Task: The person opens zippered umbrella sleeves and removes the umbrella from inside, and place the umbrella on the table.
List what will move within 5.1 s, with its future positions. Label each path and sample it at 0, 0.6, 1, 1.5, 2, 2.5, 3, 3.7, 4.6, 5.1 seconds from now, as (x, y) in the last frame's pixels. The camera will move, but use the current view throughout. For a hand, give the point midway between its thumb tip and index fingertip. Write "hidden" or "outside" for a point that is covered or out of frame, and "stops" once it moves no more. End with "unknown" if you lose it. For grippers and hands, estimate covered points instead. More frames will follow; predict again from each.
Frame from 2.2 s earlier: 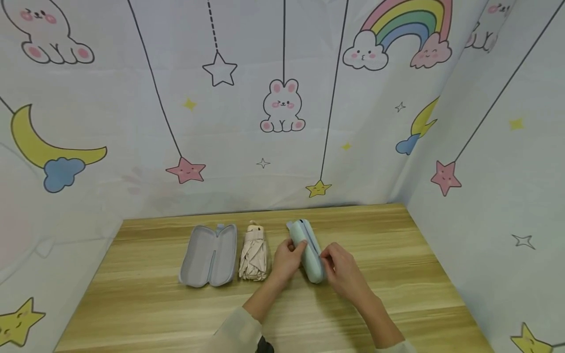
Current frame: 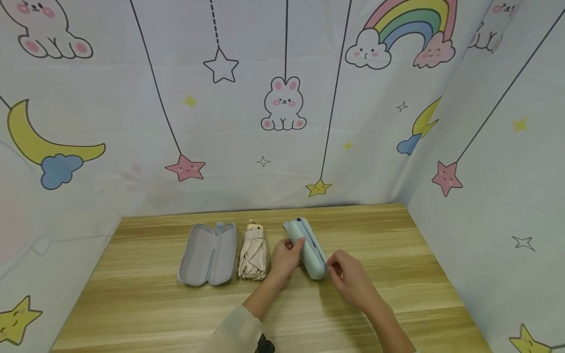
light blue zippered umbrella case: (307, 248) (307, 248) (307, 248) (307, 245) (307, 243) (306, 243) (307, 239) stops
right hand: (323, 266) (324, 269) (324, 270) (327, 264) (328, 263) (322, 257) (321, 252) stops

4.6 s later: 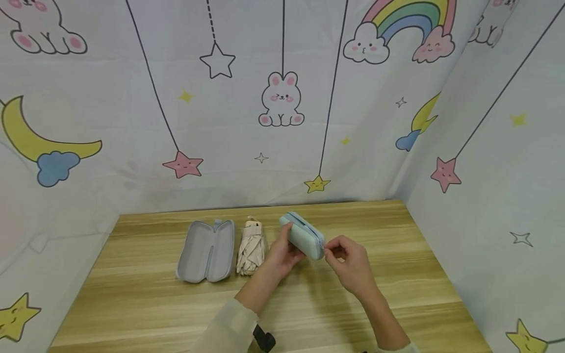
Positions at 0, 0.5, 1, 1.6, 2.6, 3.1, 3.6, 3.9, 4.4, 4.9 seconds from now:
right hand: (318, 248) (318, 250) (319, 250) (319, 251) (320, 253) (319, 255) (319, 257) (319, 260) stops

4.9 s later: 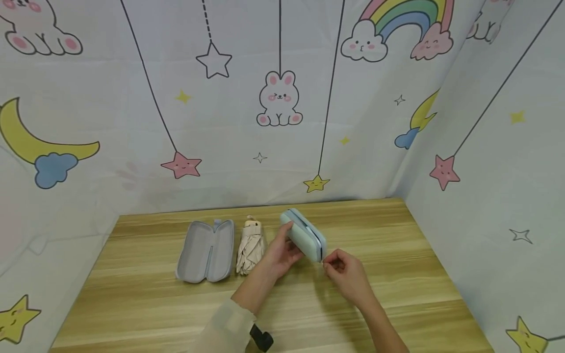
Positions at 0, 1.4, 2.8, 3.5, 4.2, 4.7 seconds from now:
light blue zippered umbrella case: (305, 235) (313, 251) stops
left hand: (290, 227) (303, 237) (305, 242) (302, 239) (299, 235) (297, 237)
right hand: (319, 263) (319, 245) (319, 249) (321, 244) (327, 242) (330, 244)

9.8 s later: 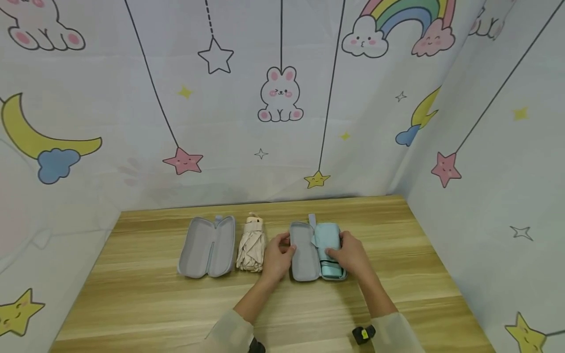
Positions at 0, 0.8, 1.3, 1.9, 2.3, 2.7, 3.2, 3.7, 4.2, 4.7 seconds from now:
light blue folded umbrella: (329, 250) (328, 248) (328, 247) (328, 247) (330, 246) (331, 243) (330, 241) (333, 236) (338, 234) (343, 234)
right hand: (328, 242) (326, 240) (326, 240) (327, 240) (328, 238) (328, 236) (328, 233) (332, 229) (335, 227) (341, 226)

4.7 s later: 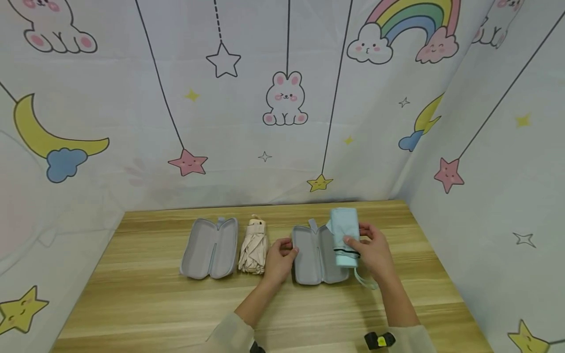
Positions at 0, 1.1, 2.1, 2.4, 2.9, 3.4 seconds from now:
light blue folded umbrella: (345, 237) (359, 236) (362, 247) (361, 249) (362, 252) (362, 254)
right hand: (343, 229) (358, 228) (360, 239) (358, 242) (358, 245) (360, 248)

